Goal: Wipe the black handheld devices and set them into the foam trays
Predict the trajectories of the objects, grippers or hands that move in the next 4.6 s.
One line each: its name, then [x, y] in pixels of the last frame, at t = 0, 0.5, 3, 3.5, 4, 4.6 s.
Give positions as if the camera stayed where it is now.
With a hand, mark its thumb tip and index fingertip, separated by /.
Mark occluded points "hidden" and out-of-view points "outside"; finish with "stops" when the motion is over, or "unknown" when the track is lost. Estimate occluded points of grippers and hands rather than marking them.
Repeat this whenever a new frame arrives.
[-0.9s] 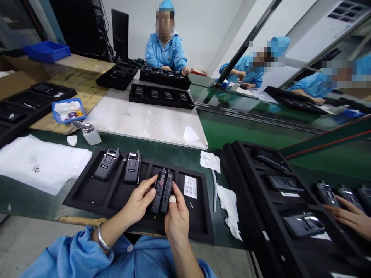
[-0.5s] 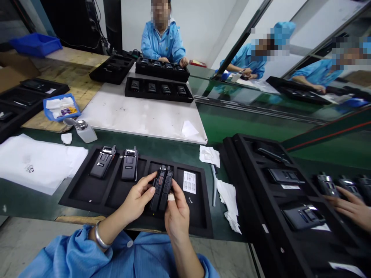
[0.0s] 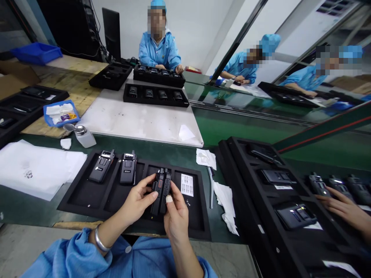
black handheld radio: [158, 191] [164, 174] hidden [159, 176] stops
black handheld radio: [165, 193] [198, 193] hidden hidden hidden [144, 199]
white barcode label sheet: [187, 185] [187, 185] hidden [183, 178] [185, 186] [168, 195]
left hand: [158, 192]/[156, 175] [162, 181]/[163, 160] unknown
right hand: [168, 195]/[171, 182] [209, 198]/[206, 186] unknown

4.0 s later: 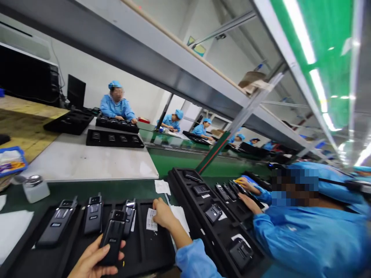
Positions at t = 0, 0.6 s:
white barcode label sheet: [152, 219] [139, 229]
right hand: [156, 220]/[153, 211] [141, 215]/[144, 216]

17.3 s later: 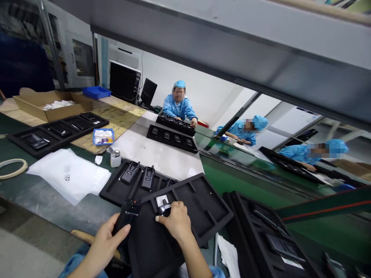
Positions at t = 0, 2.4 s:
black handheld radio: [167, 212] [175, 203]
right hand: [159, 218]/[170, 208] [171, 208]/[171, 199]

